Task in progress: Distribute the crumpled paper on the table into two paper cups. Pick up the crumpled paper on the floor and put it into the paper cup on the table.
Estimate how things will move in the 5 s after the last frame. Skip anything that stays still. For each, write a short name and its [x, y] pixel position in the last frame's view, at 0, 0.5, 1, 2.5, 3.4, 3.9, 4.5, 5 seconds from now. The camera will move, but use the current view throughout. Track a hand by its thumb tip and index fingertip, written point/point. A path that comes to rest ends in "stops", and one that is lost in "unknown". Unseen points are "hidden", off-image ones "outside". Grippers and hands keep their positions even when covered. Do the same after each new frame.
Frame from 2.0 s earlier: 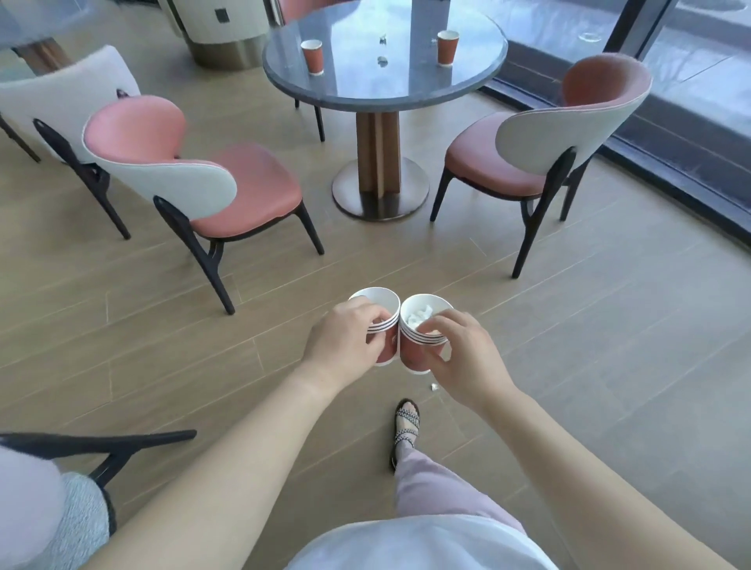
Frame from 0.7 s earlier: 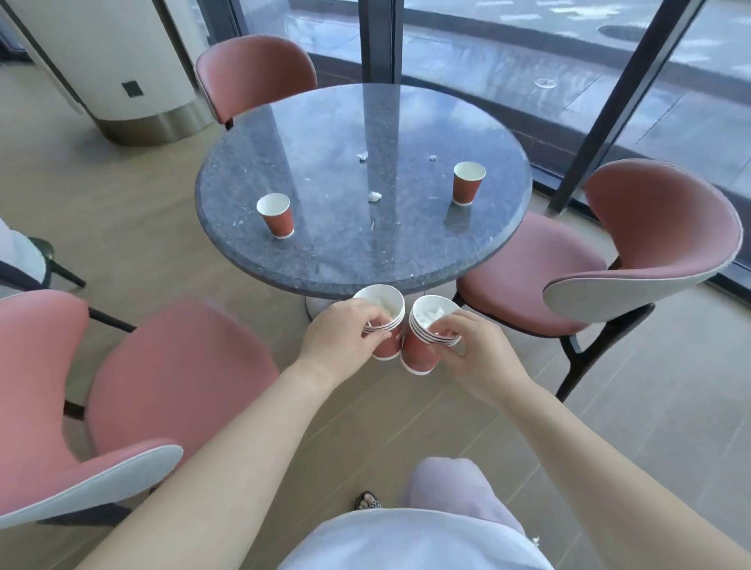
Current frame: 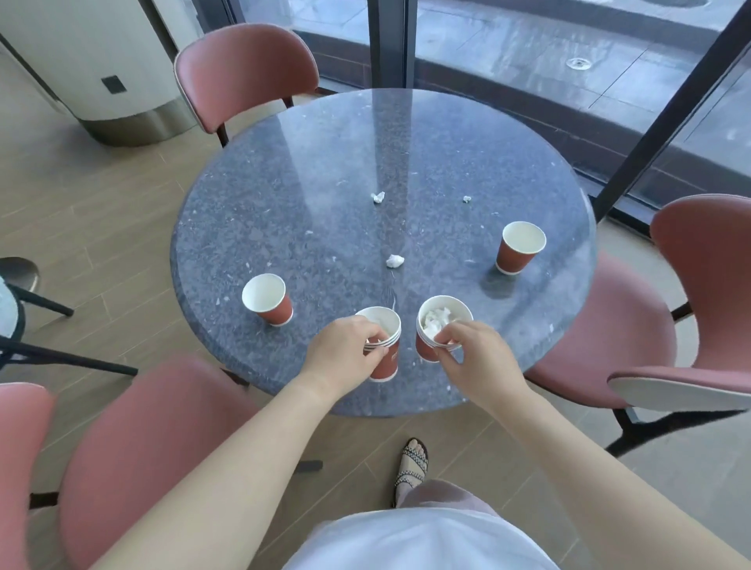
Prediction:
stack of red paper cups: [381, 341] [391, 298] [384, 305] hidden hidden hidden hidden hidden
stack of red paper cups: [440, 327] [435, 296] [430, 298] hidden hidden hidden hidden hidden
left hand: [384, 346]/[387, 340] [389, 313]/[391, 310] [397, 333]/[399, 320] outside outside outside outside outside
right hand: [441, 349]/[440, 348] [435, 318]/[433, 314] [420, 346]/[424, 331] outside outside outside outside outside

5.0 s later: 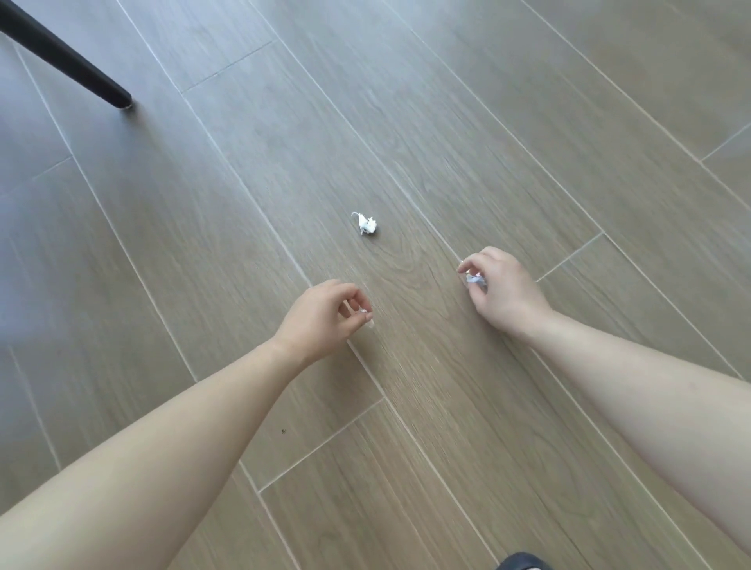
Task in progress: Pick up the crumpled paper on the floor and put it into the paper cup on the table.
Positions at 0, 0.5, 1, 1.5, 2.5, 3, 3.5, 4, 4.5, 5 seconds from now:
crumpled white paper scrap: [366, 316] [371, 258] [394, 259] [415, 275] [415, 338] [407, 338] [382, 331] hidden hidden hidden
crumpled white paper with tail: [366, 223] [366, 223] [366, 223] [404, 279] [399, 304] [391, 309] [383, 315] [68, 71] hidden hidden
crumpled white paper scrap: [475, 279] [461, 277] [460, 282] [463, 290] [459, 310] [458, 326] [446, 322] hidden hidden hidden
left hand: [370, 315]/[366, 316] [372, 261]/[369, 259] [391, 262]/[390, 262] [412, 279]/[410, 277] [408, 347]/[423, 309] [395, 334]/[402, 332] [391, 330]/[394, 311] unknown
right hand: [475, 280]/[462, 273] [458, 279]/[449, 275] [456, 298]/[451, 276] [457, 305]/[452, 286] [455, 311]/[448, 305] [462, 324]/[448, 323] [446, 322]/[434, 319] unknown

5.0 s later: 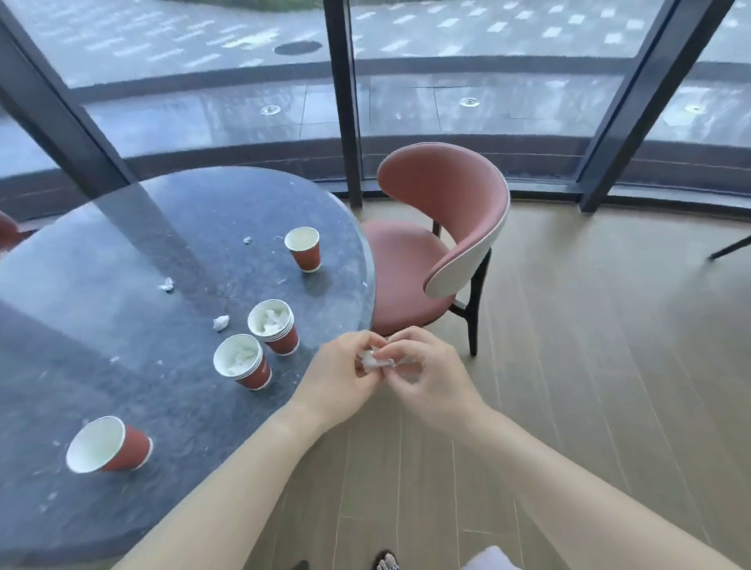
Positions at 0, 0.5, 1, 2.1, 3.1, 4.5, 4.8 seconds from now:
stack of red paper cups: [243, 361] [243, 361] [243, 361] [193, 352] [190, 355] [150, 318] [150, 318]
stack of red paper cups: [275, 326] [275, 326] [275, 326] [250, 304] stops
tiny crumpled paper scrap: [248, 240] [248, 240] [248, 240] [248, 240] [248, 240] [248, 240] [234, 249]
crumpled white paper scrap: [367, 361] [245, 335] [244, 350] hidden hidden hidden hidden
crumpled white paper with tail: [370, 358] [254, 341] [237, 342] [237, 342] [235, 352] [225, 248] [213, 256]
crumpled white paper scrap: [386, 363] [277, 312] [272, 320] hidden hidden hidden hidden
left hand: [380, 365]/[393, 355] [254, 335]/[258, 320] [256, 341]/[250, 336] [184, 352]/[191, 346] [153, 349]/[165, 329] [156, 276]/[156, 271] [171, 279]/[169, 273]
right hand: [387, 368]/[375, 359] [283, 316]/[268, 311] [268, 324]/[255, 319] [245, 315]/[242, 313] [241, 363]/[229, 358] [223, 245]/[213, 247] [238, 236]/[226, 235]

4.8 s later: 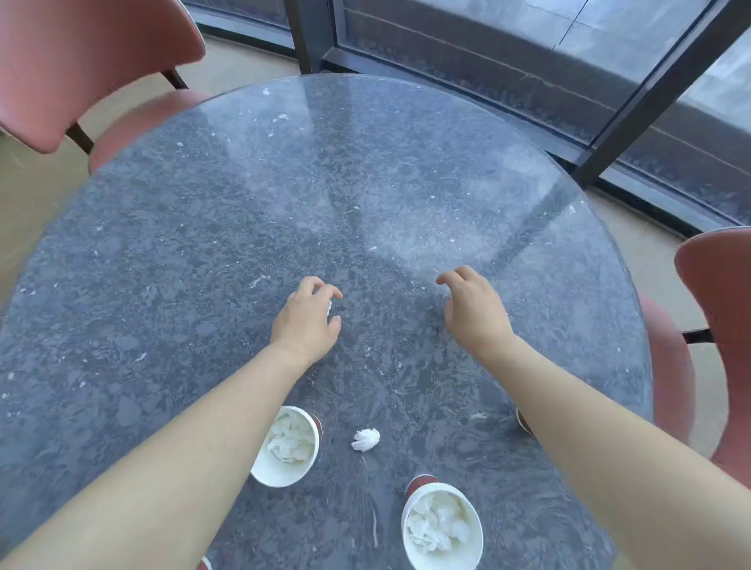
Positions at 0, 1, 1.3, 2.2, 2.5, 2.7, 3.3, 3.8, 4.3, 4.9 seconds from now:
stack of red paper cups: [287, 444] [287, 444] [280, 452] [304, 376] [300, 366] [299, 367] [330, 470] [331, 498] [310, 527] outside
stack of red paper cups: [440, 523] [440, 523] [440, 523] [440, 523] [440, 523] [440, 523] [440, 523] [431, 525] [425, 527] [376, 556]
crumpled white paper ball: [366, 440] [366, 440] [366, 440] [366, 440] [365, 439] [369, 431] [420, 495] [442, 552] hidden hidden
crumpled white paper scrap: [330, 307] [274, 441] [262, 465] hidden hidden hidden hidden hidden hidden hidden
tiny crumpled paper scrap: [438, 315] [330, 431] hidden hidden hidden hidden hidden hidden hidden hidden
crumpled white paper with tail: [416, 358] [323, 437] [290, 454] hidden hidden hidden hidden hidden hidden hidden
left hand: [337, 314]/[338, 296] [289, 442]/[295, 404] [258, 487]/[264, 439] [320, 403]/[306, 343] [317, 389]/[302, 333] [319, 391]/[303, 335] [347, 508]/[337, 439] [341, 553]/[337, 483] [298, 562]/[324, 529] outside
right hand: [459, 299]/[441, 280] [317, 447]/[301, 426] [281, 472]/[271, 442] [369, 418]/[360, 396] [366, 452]/[353, 423] [370, 437]/[363, 423] [430, 515]/[432, 507] outside/[418, 541] outside/[410, 556] outside

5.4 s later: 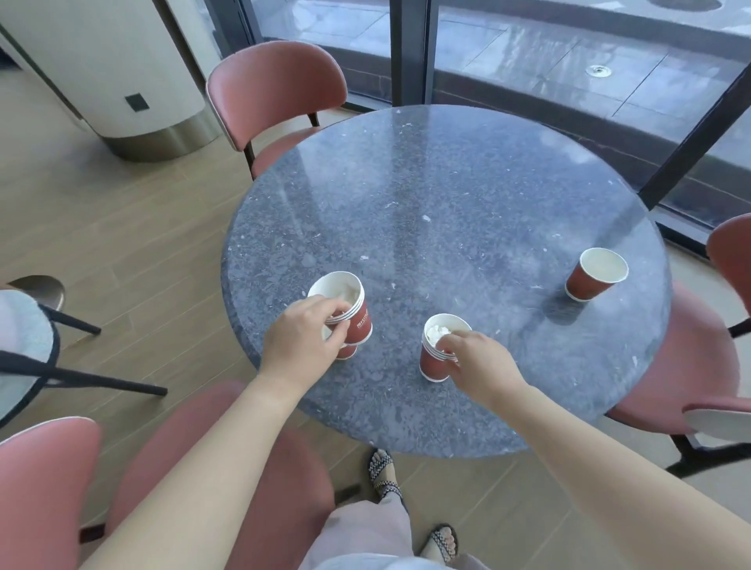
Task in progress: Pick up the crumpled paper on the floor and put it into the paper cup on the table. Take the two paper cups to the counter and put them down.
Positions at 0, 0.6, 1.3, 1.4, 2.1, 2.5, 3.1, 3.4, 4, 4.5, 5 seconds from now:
stack of red paper cups: [344, 306] [337, 320] [439, 297] [463, 296] [564, 254] [625, 225] [623, 264] [616, 273] [625, 279] outside outside
stack of red paper cups: [442, 347] [436, 344] [501, 320] [528, 325] [621, 328] [646, 311] [659, 301] [657, 301] [665, 305] outside outside
red paper cup: [347, 347] [347, 347] [436, 322] [457, 322] [554, 283] [614, 255] [607, 289] [602, 300] [608, 305] [727, 415] outside
red paper cup: [596, 274] [596, 274] [596, 274] [596, 274] [596, 274] [596, 274] [596, 274] [598, 305] [600, 312] [712, 419] outside
left hand: [343, 324]/[346, 311] [337, 338]/[339, 335] [436, 312]/[439, 313] [458, 313]/[461, 313] [557, 262]/[567, 249] [616, 242]/[626, 230] [617, 276]/[623, 275] [612, 289]/[616, 292] [620, 286]/[628, 272] [750, 394]/outside outside
right hand: [450, 359]/[441, 349] [442, 356]/[435, 347] [511, 329]/[504, 322] [537, 335]/[532, 328] [637, 332]/[632, 330] [659, 318]/[648, 314] [677, 312]/[663, 309] [673, 314]/[660, 312] [689, 327]/[669, 308] outside outside

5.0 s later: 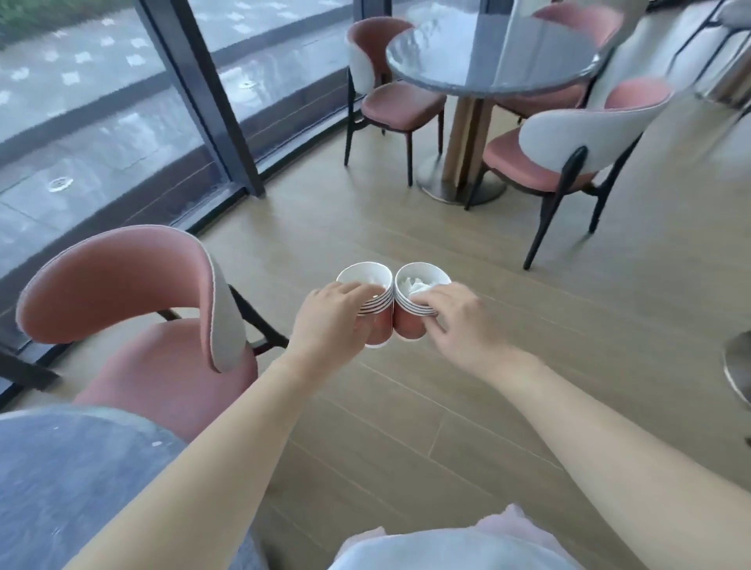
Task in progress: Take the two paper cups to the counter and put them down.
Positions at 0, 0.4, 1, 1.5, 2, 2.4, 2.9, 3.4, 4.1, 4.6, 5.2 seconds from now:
stack of red paper cups: [371, 301] [620, 289] outside outside outside outside outside outside outside outside outside
stack of red paper cups: [417, 301] [676, 306] outside outside outside outside outside outside outside outside outside
red paper cup: [378, 326] [615, 316] outside outside outside outside outside outside outside outside outside
red paper cup: [378, 331] [605, 323] outside outside outside outside outside outside outside outside outside
left hand: [358, 319]/[380, 290] [612, 298]/[636, 274] outside outside outside outside outside outside outside outside outside
right hand: [431, 320]/[413, 303] [691, 319]/[673, 292] outside outside outside outside outside outside outside outside outside

